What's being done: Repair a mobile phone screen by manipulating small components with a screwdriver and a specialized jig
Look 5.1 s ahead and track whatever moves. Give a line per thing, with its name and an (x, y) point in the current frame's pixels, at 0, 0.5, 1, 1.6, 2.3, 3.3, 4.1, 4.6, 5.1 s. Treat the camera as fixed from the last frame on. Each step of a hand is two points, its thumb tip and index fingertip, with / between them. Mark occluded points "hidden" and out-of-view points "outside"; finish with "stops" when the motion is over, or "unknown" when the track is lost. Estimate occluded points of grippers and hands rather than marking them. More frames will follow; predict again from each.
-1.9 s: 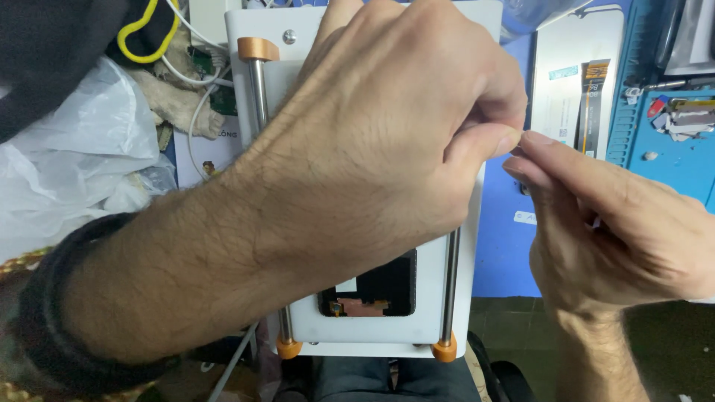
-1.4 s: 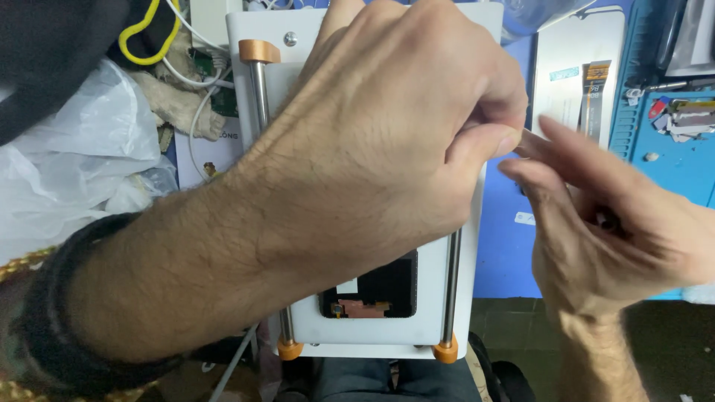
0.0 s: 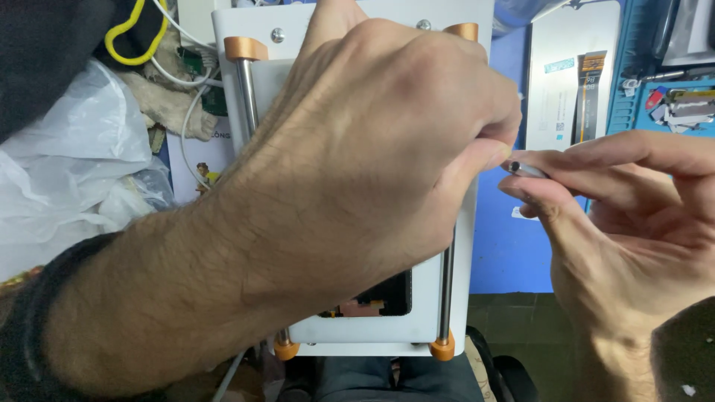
silver metal tube handle: (526, 170) (521, 169) (526, 167) (503, 167) hidden hidden hidden (590, 200) (590, 186)
left hand: (530, 121)/(489, 134) (534, 115)/(494, 131) (532, 119)/(493, 139) (491, 146)/(458, 168) (520, 134)/(489, 146) (482, 183)/(459, 199) (485, 204)/(470, 219) (506, 183)/(498, 194) (503, 161)/(501, 170)
right hand: (508, 161)/(562, 162) (501, 159)/(557, 165) (508, 159)/(568, 159) (491, 171)/(562, 156) (475, 187)/(532, 173) (608, 177)/(547, 153) (532, 178)/(526, 187) (523, 173)/(515, 186) (532, 174)/(537, 139)

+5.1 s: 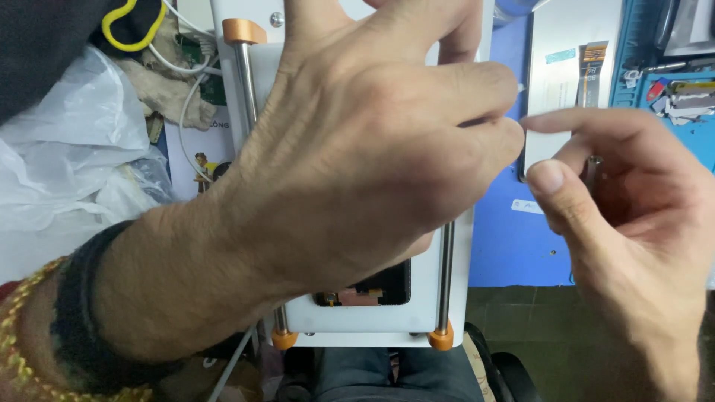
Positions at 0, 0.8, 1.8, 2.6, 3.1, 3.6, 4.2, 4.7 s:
silver metal tube handle: (592, 172) (552, 150) (544, 163) (510, 163) (507, 164) (487, 166) (474, 164) (407, 166)
left hand: (504, 144)/(502, 152) (498, 135)/(508, 137) (519, 113)/(541, 107) (488, 95)/(520, 85) (487, 185)/(484, 131) (511, 156)/(534, 70) (505, 153)/(519, 52) (446, 120)/(441, 75)
right hand: (533, 160)/(538, 125) (556, 155)/(547, 125) (532, 159)/(558, 156) (515, 163)/(532, 154) (515, 165)/(524, 154) (504, 167)/(490, 153) (509, 166)/(503, 119) (614, 238)/(612, 239)

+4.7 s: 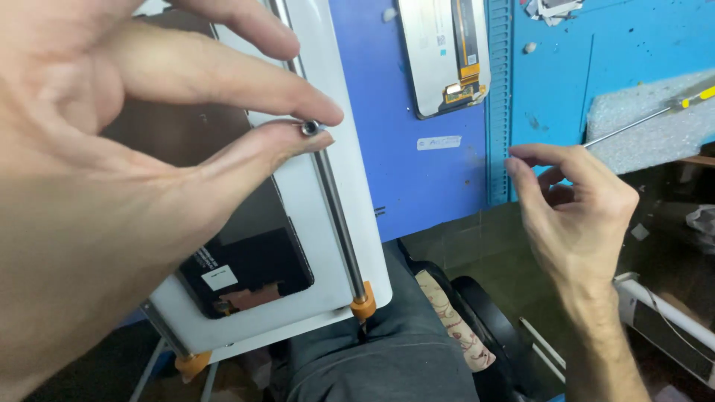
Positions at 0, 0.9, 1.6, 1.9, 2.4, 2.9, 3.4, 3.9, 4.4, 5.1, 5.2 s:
silver metal tube handle: (311, 128) (389, 117) (432, 81) (443, 79) (441, 78) (436, 76) (390, 68) hidden hidden (396, 99) (401, 102)
small metal screw cap: hidden hidden hidden (426, 79) (369, 101) (344, 99) hidden hidden hidden hidden hidden
left hand: (339, 68)/(315, 14) (256, 79)/(224, 45) (240, 60)/(206, 34) (237, 60)/(205, 39) (229, 62)/(202, 47) (214, 66)/(191, 55) (217, 55)/(200, 50) (216, 47)/(202, 44) (300, 67)/(278, 74) (343, 95)/(311, 108) (338, 103)/(313, 120)
right hand: (518, 156)/(516, 158) (536, 170)/(536, 166) (455, 46)/(436, 46) (448, 64)/(479, 4) (397, 93)/(396, 98) (376, 94)/(364, 91) (385, 72)/(358, 56) (371, 81)/(395, 28) (388, 73)/(383, 48) (388, 95)/(401, 90) (408, 91)/(457, 59)

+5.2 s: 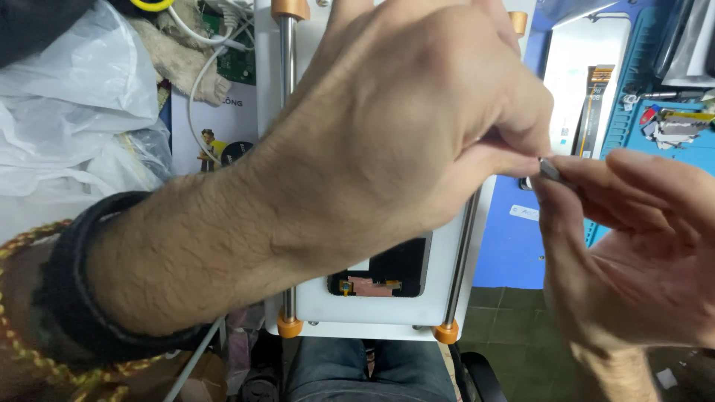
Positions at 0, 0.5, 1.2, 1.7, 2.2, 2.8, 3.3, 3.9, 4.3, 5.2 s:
silver metal tube handle: (551, 171) (541, 188) (538, 177) (540, 178) (539, 176) (534, 169) (533, 173) (522, 177) (531, 176) (505, 203)
left hand: (526, 158)/(513, 164) (528, 162)/(509, 191) (528, 156)/(513, 164) (537, 164)/(525, 161) (532, 163)/(520, 160) (529, 159)/(513, 156) (526, 159)/(515, 160) (526, 162)/(509, 165) (557, 159)/(533, 166) (99, 184)/(88, 157)
right hand: (551, 164)/(626, 155) (545, 183)/(555, 204) (556, 196)/(537, 161) (574, 166)/(518, 204) (558, 179)/(527, 218) (568, 167)/(540, 184) (548, 174)/(535, 179) (518, 180)/(515, 187) (518, 182)/(529, 172) (522, 169)/(522, 160)

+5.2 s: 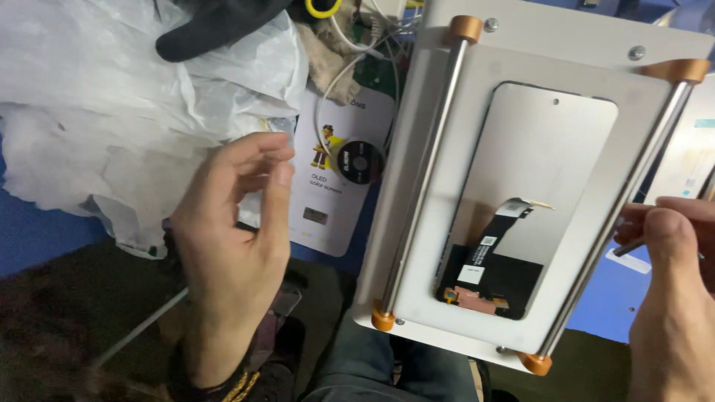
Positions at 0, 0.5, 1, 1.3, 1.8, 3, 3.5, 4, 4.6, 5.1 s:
silver metal tube handle: (631, 246) (640, 254) (652, 248) (660, 251) (640, 256) (631, 269) (635, 292) (646, 307) (649, 288) (637, 263)
black-labelled wire spool: (360, 162) (364, 160) (317, 158) (289, 153) (307, 191) (317, 205) (343, 204) (364, 164) (336, 187) (289, 221)
left hand: (282, 164)/(279, 140) (361, 174)/(364, 125) (335, 157)/(326, 135) (290, 142)/(312, 122) (314, 172)/(324, 174) (324, 181)/(328, 188) (367, 184)/(370, 191) (389, 134)/(397, 146) (356, 153)/(366, 171) (305, 189)/(313, 203)
right hand: (664, 215)/(659, 206) (675, 221)/(663, 216) (681, 214)/(670, 204) (690, 215)/(676, 210) (675, 207)/(672, 222) (674, 229)/(667, 250) (674, 258)/(672, 272) (690, 270)/(674, 285) (694, 249)/(668, 271) (659, 203)/(666, 216)

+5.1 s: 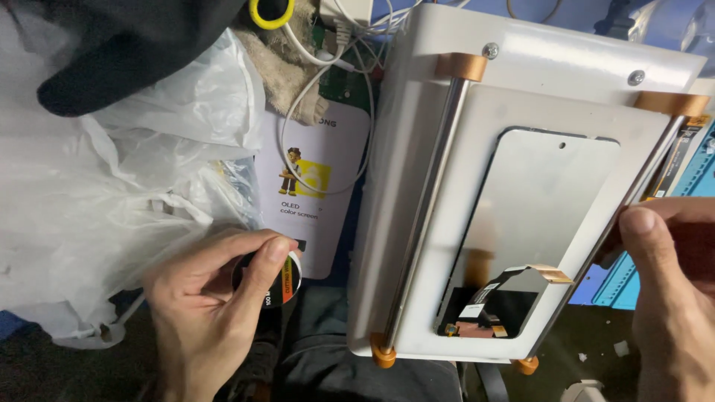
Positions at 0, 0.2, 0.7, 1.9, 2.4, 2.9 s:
silver metal tube handle: (613, 265) (611, 260) (609, 267) (655, 287) (700, 298) (714, 322)
small metal screw cap: hidden hidden hidden hidden (708, 289) outside
black-labelled wire spool: (268, 278) (267, 279) (302, 300) (307, 206) (339, 177) hidden
left hand: (281, 242)/(292, 250) (281, 242)/(294, 249) (315, 271)/(310, 271) (314, 177)/(303, 170) (338, 196)/(334, 156) outside/(431, 377)
right hand: (635, 210)/(638, 219) (632, 207)/(648, 220) (632, 225)/(636, 244) (687, 279)/(651, 276) (713, 309)/(710, 256) outside/(712, 318)

